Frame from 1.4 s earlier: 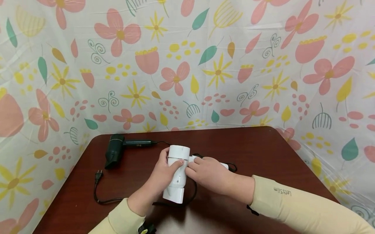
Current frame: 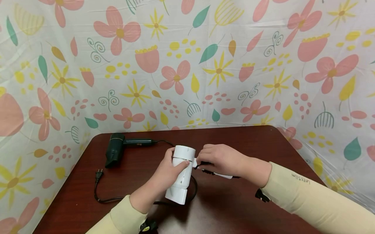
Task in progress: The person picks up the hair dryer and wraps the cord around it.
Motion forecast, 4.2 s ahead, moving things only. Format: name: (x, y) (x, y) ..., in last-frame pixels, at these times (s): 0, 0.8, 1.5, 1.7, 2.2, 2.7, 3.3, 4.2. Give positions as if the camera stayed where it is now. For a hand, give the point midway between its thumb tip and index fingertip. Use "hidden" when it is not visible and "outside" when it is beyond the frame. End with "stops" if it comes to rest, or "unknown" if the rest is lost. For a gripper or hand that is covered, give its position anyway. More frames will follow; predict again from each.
white hair dryer with black cord: (183, 169) (186, 167) (203, 150) (206, 148) (211, 145) stops
left hand: (189, 153) (188, 153) (203, 141) (206, 138) (210, 138) (211, 137) stops
right hand: (205, 168) (205, 159) (218, 146) (221, 144) (224, 141) (227, 139) (231, 143) (240, 143)

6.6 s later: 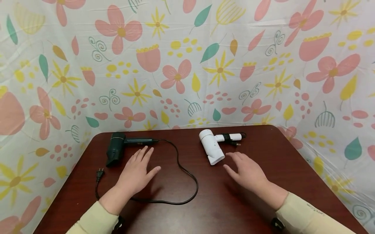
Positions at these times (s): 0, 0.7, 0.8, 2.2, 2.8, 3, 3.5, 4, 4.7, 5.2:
dark green hair dryer with black cord: (118, 144) (120, 141) (119, 140) (122, 148) (125, 159) (121, 159) (118, 159) (129, 160) (148, 165) (149, 169)
left hand: (162, 158) (125, 139) (122, 139) (122, 143) (123, 152) (119, 152) (115, 151) (129, 152) (150, 155) (155, 159)
right hand: (231, 161) (199, 168) (196, 168) (209, 163) (236, 160) (242, 160) (250, 158) (230, 165) (199, 163) (200, 157)

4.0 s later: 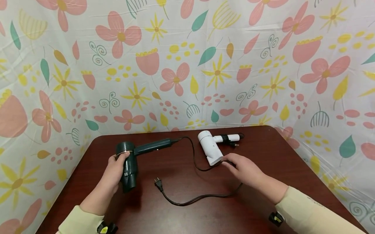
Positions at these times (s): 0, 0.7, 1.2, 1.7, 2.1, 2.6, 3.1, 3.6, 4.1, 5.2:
dark green hair dryer with black cord: (129, 161) (148, 165) (149, 169) (150, 170) (150, 166) (151, 161) (151, 161) (150, 161) (150, 162) (149, 169)
left hand: (129, 152) (150, 156) (154, 160) (155, 160) (153, 157) (152, 153) (151, 151) (151, 151) (151, 151) (155, 157)
right hand: (228, 164) (198, 162) (198, 157) (201, 157) (202, 163) (201, 176) (194, 179) (188, 186) (187, 189) (195, 132)

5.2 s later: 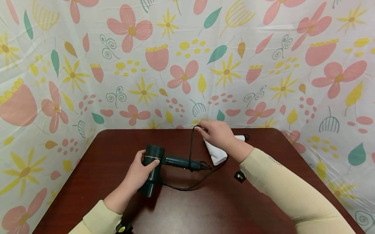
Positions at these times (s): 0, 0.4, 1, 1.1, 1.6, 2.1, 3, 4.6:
dark green hair dryer with black cord: (154, 166) (154, 168) (154, 164) (153, 161) (150, 156) (153, 159) (153, 164) (156, 160)
left hand: (160, 154) (161, 157) (156, 153) (154, 151) (149, 146) (154, 149) (158, 153) (157, 150)
right hand: (202, 131) (200, 134) (200, 144) (200, 150) (196, 169) (196, 166) (196, 149) unknown

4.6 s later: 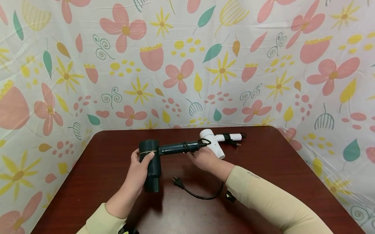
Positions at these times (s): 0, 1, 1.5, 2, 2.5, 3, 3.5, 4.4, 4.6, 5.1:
dark green hair dryer with black cord: (153, 160) (152, 159) (153, 160) (154, 163) (156, 166) (158, 169) (159, 163) (158, 160) (158, 161) (159, 165)
left hand: (154, 150) (153, 148) (155, 150) (159, 153) (159, 153) (161, 155) (160, 151) (158, 148) (160, 148) (162, 150)

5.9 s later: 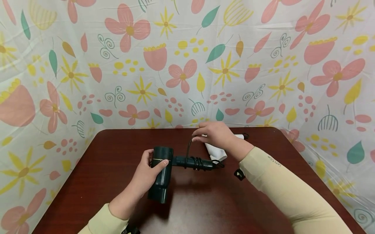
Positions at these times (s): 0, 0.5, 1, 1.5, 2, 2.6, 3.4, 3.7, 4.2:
dark green hair dryer with black cord: (163, 169) (164, 171) (166, 162) (167, 162) (169, 165) (169, 172) (163, 167) (161, 168) (164, 172)
right hand: (199, 140) (198, 144) (192, 162) (189, 166) (190, 163) (192, 151) (197, 150) (199, 152) (194, 150)

